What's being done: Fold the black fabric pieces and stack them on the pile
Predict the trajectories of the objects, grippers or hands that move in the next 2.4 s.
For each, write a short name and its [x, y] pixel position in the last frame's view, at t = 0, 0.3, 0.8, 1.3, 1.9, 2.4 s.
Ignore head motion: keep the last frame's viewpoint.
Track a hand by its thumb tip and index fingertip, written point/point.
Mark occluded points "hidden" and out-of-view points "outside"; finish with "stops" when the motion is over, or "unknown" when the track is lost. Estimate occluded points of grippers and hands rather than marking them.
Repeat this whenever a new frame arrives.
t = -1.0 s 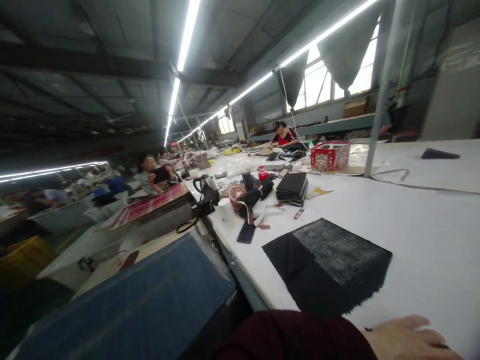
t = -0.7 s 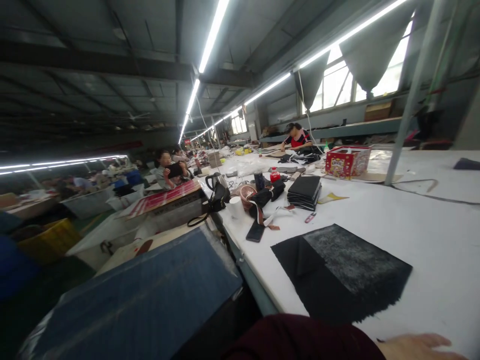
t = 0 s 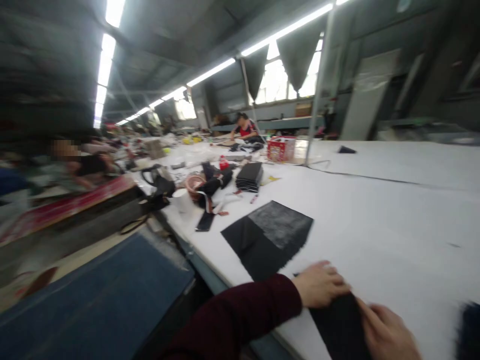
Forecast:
black fabric piece: [337, 322] [354, 355] outside outside outside outside
left hand: [341, 299]/[354, 294] [339, 297]/[360, 297] [348, 305]/[369, 306] [356, 313]/[378, 316] [368, 328]/[396, 335] [380, 346]/[411, 354]
right hand: [345, 298]/[341, 290] [375, 320]/[360, 303] [387, 335]/[370, 317] [399, 349]/[380, 330] outside/[400, 357] outside

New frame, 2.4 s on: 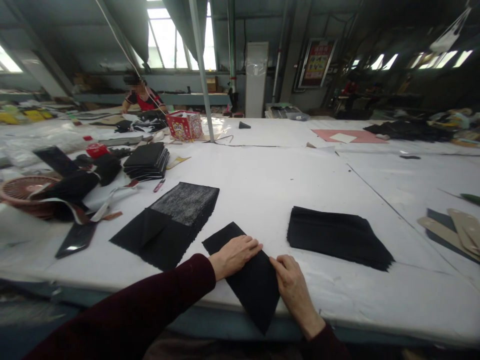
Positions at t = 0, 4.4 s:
black fabric piece: [249, 274] [262, 279]
left hand: [252, 254]/[265, 248] [244, 238]/[239, 243]
right hand: [278, 266]/[268, 260] [302, 280]/[298, 285]

